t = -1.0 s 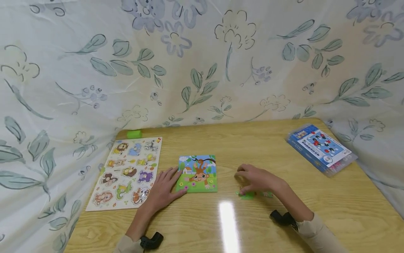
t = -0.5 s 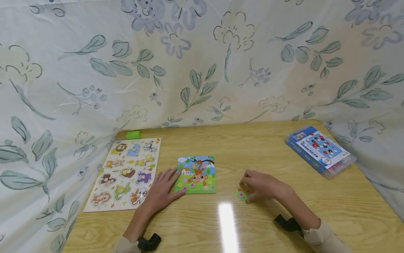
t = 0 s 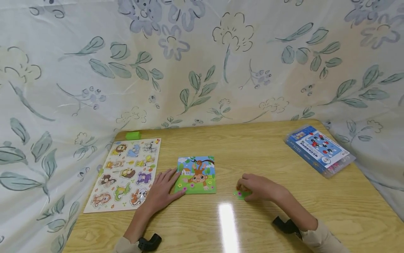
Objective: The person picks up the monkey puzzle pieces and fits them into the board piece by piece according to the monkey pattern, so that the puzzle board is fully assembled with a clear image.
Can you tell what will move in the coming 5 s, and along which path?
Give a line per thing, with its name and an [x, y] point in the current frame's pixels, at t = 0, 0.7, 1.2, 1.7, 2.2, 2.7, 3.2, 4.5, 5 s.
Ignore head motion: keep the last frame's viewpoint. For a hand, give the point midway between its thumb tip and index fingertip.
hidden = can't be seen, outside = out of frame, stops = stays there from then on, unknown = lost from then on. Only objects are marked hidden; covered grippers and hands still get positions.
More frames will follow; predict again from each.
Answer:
green jigsaw piece with pink flower: [242, 193] [239, 195] [238, 195] [235, 180] [217, 167] [195, 181] [194, 183] stops
right hand: [244, 196] [245, 199] [244, 198] [241, 180] [217, 167] [194, 179] [195, 185] stops

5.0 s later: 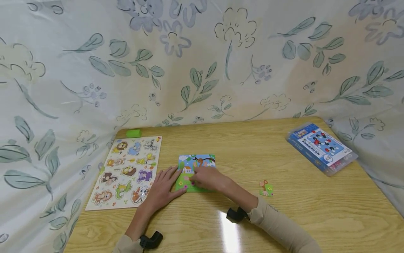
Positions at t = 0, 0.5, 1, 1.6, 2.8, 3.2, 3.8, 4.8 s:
green jigsaw piece with pink flower: [194, 183] [193, 186] [202, 172] stops
green jigsaw piece with yellow flower: [266, 188] [266, 188] [266, 188] hidden [259, 188] [248, 185] [241, 175] [218, 162]
right hand: [194, 185] [196, 191] [209, 187] [255, 187] [262, 192] [249, 189] [240, 177] [215, 166]

